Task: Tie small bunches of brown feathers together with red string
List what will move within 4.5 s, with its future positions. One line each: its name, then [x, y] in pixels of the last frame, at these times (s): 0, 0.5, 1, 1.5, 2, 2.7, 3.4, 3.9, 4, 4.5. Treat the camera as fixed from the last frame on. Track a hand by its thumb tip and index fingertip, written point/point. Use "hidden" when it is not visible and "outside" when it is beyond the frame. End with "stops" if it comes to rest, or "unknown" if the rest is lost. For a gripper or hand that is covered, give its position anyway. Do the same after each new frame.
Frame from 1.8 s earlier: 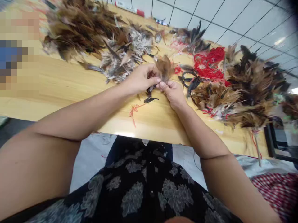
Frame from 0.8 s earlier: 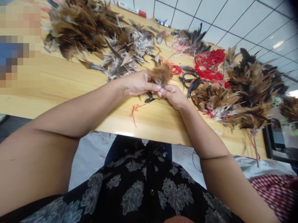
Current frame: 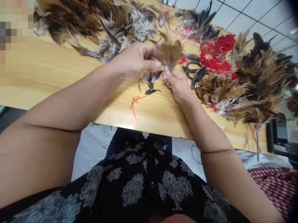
small bunch of brown feathers: [169, 56] [179, 49] [177, 53] [176, 53] [167, 55] [180, 51] [177, 52] [168, 55] stops
single black feather: hidden [158, 74] [158, 67] [158, 70] stops
left hand: [163, 68]/[158, 63] [154, 83]/[149, 79] [156, 66]/[152, 62] [158, 57]/[152, 55] [173, 66]/[159, 64] [145, 67]/[141, 65] [154, 59]/[147, 58] [165, 76]/[158, 71] [164, 75]/[156, 70] [169, 63]/[155, 62]
right hand: [157, 64]/[164, 79] [165, 57]/[168, 75] [164, 57]/[167, 75] [161, 58]/[167, 76] [155, 62]/[161, 76] [165, 57]/[168, 73] [162, 59]/[167, 75] [155, 62]/[164, 78] stops

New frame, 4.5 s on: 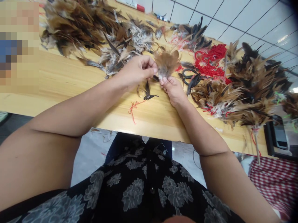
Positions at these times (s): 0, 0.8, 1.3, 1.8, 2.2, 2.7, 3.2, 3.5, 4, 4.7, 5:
small bunch of brown feathers: [166, 64] [174, 60] [174, 60] [173, 61] [173, 61] [170, 62] [164, 65] [166, 64] [172, 61] [170, 63] [165, 64]
left hand: [166, 71]/[152, 70] [134, 77]/[139, 75] [138, 83]/[137, 81] [156, 59]/[148, 59] [148, 73]/[151, 75] [163, 73]/[155, 72] [161, 78]/[152, 72] [167, 77]/[155, 75] [128, 70]/[132, 70] [144, 75]/[145, 73] [151, 78]/[151, 79]
right hand: [153, 71]/[162, 83] [159, 67]/[166, 80] [158, 67]/[166, 81] [162, 73]/[165, 82] [160, 68]/[165, 82] [157, 67]/[163, 82] [150, 74]/[157, 84] [152, 73]/[161, 85] [157, 67]/[165, 81] [157, 68]/[164, 83] [153, 71]/[160, 83]

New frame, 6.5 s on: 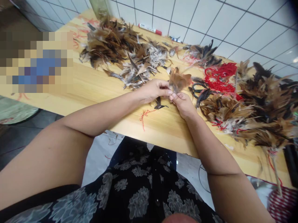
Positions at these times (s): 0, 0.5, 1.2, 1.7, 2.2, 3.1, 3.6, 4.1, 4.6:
small bunch of brown feathers: [178, 82] [180, 78] [180, 79] [175, 80] [182, 78] [181, 79] [171, 82] [176, 81] [179, 79]
left hand: [179, 96]/[170, 96] [143, 76]/[146, 74] [164, 80]/[154, 78] [169, 93]/[165, 88] [150, 65]/[150, 64] [155, 78]/[158, 80] [163, 89]/[162, 91] [167, 82]/[168, 77] [171, 90]/[170, 94]
right hand: [169, 91]/[170, 100] [171, 88]/[172, 97] [167, 83]/[172, 96] [162, 86]/[167, 95] [167, 84]/[172, 95] [167, 84]/[172, 95] [162, 88]/[165, 97] [165, 88]/[168, 96] [166, 87]/[169, 97]

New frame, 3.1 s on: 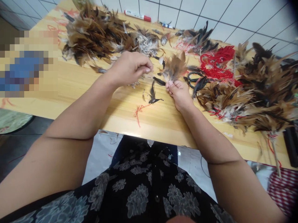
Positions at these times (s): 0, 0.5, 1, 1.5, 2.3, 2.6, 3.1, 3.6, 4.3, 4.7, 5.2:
small bunch of brown feathers: [175, 68] [165, 73] [170, 71] [173, 69] [179, 67] [183, 66] [193, 64] [194, 61] [174, 69] [173, 69] [180, 66]
left hand: [148, 70]/[151, 72] [157, 81]/[156, 83] [160, 73]/[161, 67] [165, 82]/[165, 86] [161, 72]/[156, 72] [156, 77]/[154, 75] [163, 72]/[162, 70] [164, 66]/[162, 64] [164, 74]/[164, 79] [172, 73]/[169, 79] unknown
right hand: [160, 75]/[167, 87] [156, 80]/[160, 90] [160, 80]/[163, 88] [160, 79]/[165, 89] [163, 74]/[169, 86] [169, 75]/[172, 84] [179, 76]/[179, 80] [176, 64]/[179, 79] [164, 77]/[166, 86] [159, 78]/[165, 87] [170, 76]/[172, 84]

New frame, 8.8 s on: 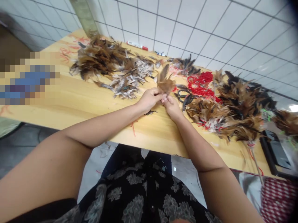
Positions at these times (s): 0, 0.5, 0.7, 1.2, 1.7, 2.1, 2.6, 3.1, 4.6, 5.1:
small bunch of brown feathers: [165, 84] [167, 81] [166, 81] [168, 80] [166, 81] [165, 81] [161, 85] [167, 82] [156, 82] [161, 85]
left hand: [169, 96]/[163, 99] [142, 75]/[149, 68] [123, 63]/[127, 65] [108, 88]/[106, 84] [126, 75]/[121, 73] [159, 95]/[161, 96] [155, 96]/[156, 96] [160, 92]/[162, 86] unknown
right hand: [159, 96]/[163, 102] [160, 92]/[166, 98] [158, 91]/[165, 98] [160, 92]/[166, 97] [161, 92]/[164, 98] [158, 92]/[161, 99] [152, 97]/[155, 104] [156, 92]/[160, 100] [152, 91]/[155, 95] [153, 92]/[160, 101]

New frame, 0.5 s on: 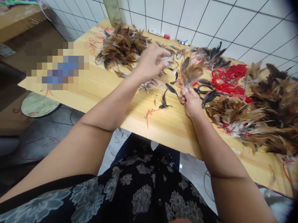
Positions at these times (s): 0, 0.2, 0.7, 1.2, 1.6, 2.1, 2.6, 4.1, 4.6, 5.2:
small bunch of brown feathers: [189, 74] [187, 73] [190, 73] [187, 74] [186, 74] [181, 78] [188, 75] [176, 74] [181, 78] [189, 75]
left hand: [162, 66]/[169, 59] [143, 53]/[148, 54] [127, 79]/[125, 75] [146, 65]/[140, 63] [177, 89]/[179, 90] [172, 90]/[174, 90] [178, 85]/[182, 79] unknown
right hand: [179, 86]/[184, 93] [177, 85]/[183, 93] [178, 85]/[184, 92] [179, 86]/[181, 92] [176, 86]/[178, 94] [169, 90]/[171, 98] [174, 86]/[177, 95] [169, 85]/[172, 89] [172, 85]/[177, 95] [181, 85]/[184, 93]

